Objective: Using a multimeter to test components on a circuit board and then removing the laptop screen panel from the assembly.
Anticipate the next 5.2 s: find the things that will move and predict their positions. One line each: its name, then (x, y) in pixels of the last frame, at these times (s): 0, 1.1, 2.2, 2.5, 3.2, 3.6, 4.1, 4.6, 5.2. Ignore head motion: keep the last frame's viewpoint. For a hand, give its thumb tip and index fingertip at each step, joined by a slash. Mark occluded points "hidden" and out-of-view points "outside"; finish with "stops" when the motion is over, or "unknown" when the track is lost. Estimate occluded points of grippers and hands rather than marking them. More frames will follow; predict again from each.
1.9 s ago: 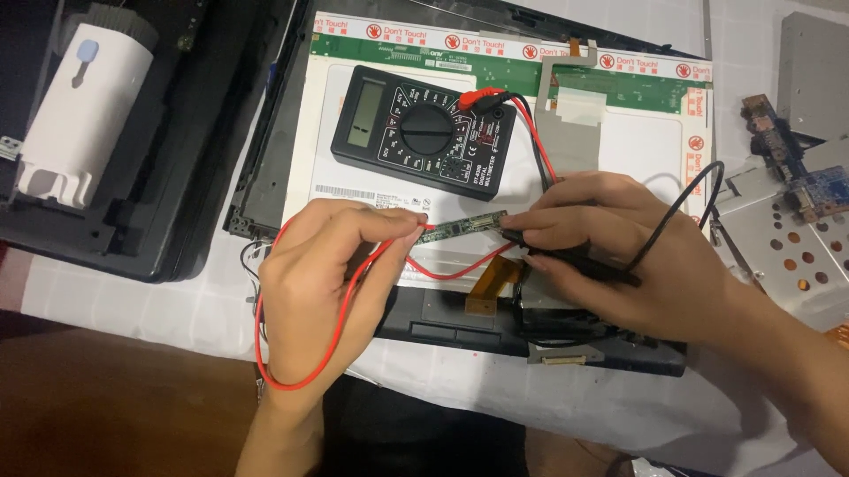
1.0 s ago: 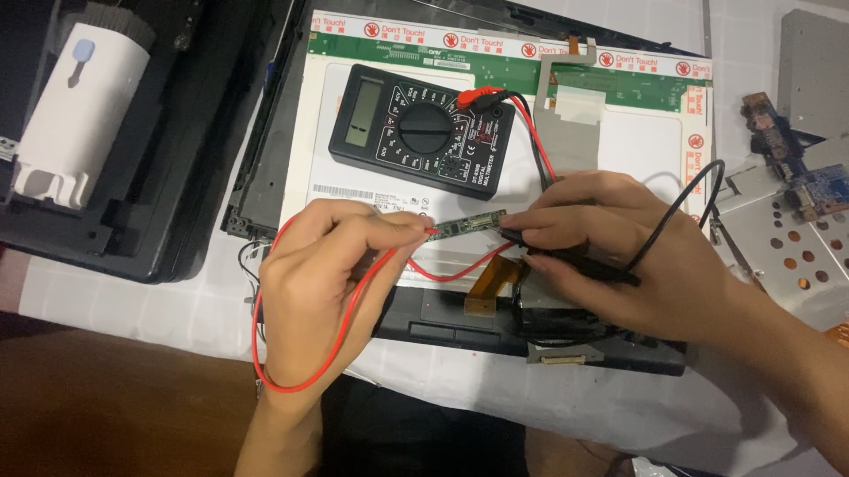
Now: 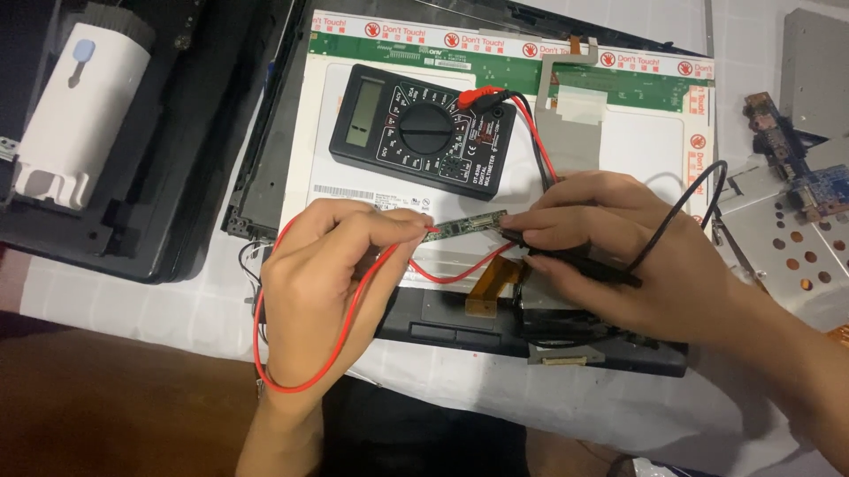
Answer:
red multimeter probe: (411, 235) (406, 232) (410, 234) (419, 215) (432, 227) (430, 227) (430, 227) (434, 229) (438, 230)
left hand: (410, 233)/(418, 230) (411, 230)/(414, 229) (408, 235)/(414, 238) (420, 221)/(425, 216) (434, 225)/(435, 233) (433, 223)/(434, 231) (430, 224)/(430, 232) (437, 227)/(438, 235) (436, 227)/(441, 234)

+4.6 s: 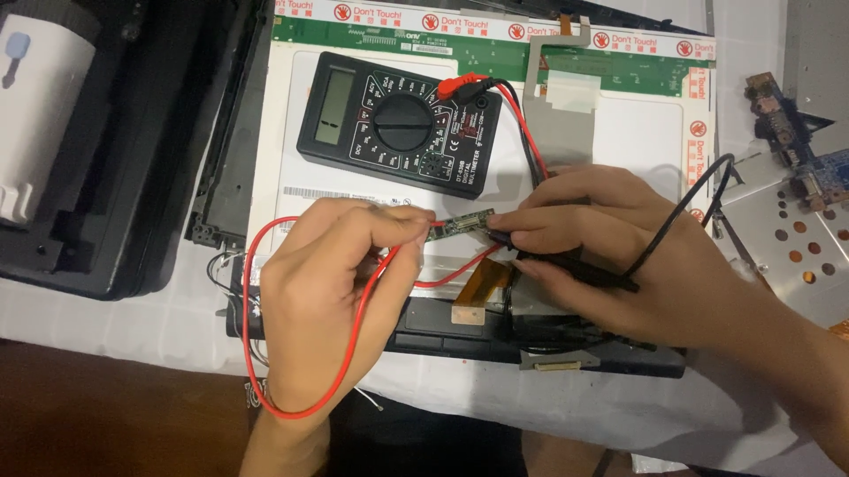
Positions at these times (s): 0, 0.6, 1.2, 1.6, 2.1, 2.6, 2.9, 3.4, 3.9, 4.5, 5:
red multimeter probe: (414, 233) (418, 234) (423, 234) (423, 234) (423, 235) (424, 236) (424, 236) (353, 230) (363, 244) stops
left hand: (417, 231)/(418, 241) (416, 231)/(421, 238) (415, 233)/(426, 241) (417, 235)/(425, 247) (419, 231)/(420, 251) (420, 231)/(422, 251) (421, 229)/(422, 249) (357, 226)/(355, 236) (362, 239)/(364, 246) stops

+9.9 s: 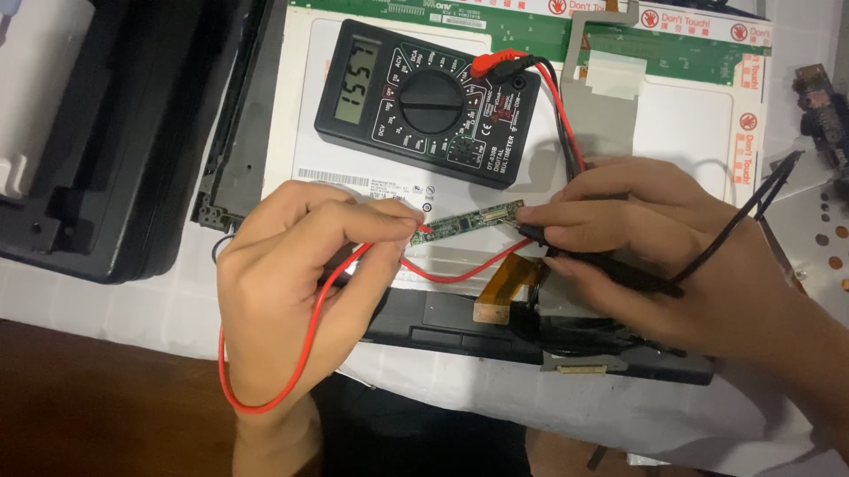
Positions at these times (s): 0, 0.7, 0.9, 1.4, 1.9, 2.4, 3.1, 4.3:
red multimeter probe: (399, 233) (397, 234) (384, 230) (391, 234) (394, 232) (393, 229) (395, 230) (440, 237)
left hand: (397, 222)/(405, 231) (397, 222)/(401, 230) (382, 220)/(389, 228) (388, 220)/(399, 230) (391, 221)/(400, 226) (391, 219)/(399, 224) (392, 220)/(400, 228) (426, 228)/(451, 239)

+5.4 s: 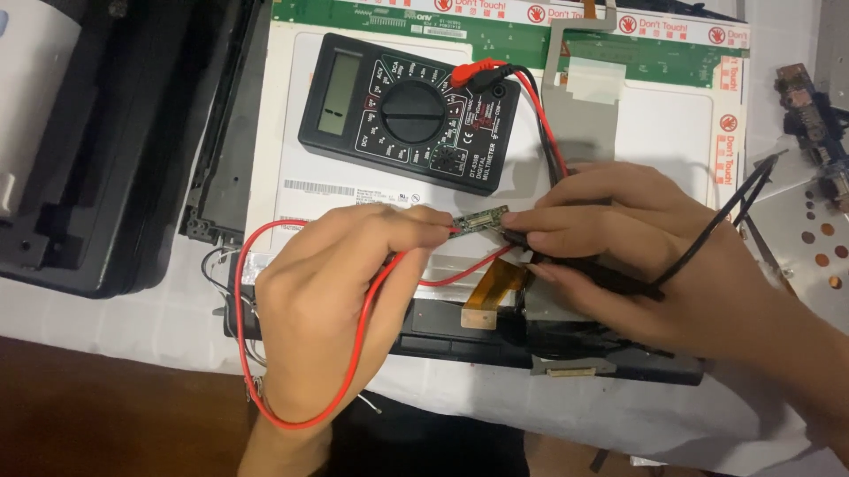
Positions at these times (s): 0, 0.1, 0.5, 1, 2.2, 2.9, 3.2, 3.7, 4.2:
red multimeter probe: (427, 238) (429, 235) (432, 236) (432, 234) (438, 235) (442, 236) (441, 238) (392, 237) (383, 238)
left hand: (420, 230)/(437, 239) (418, 230)/(436, 235) (412, 230)/(441, 238) (413, 227)/(442, 234) (417, 227)/(450, 223) (435, 228)/(448, 225) (428, 220)/(446, 225) (397, 226)/(400, 225) (383, 229)/(390, 226)

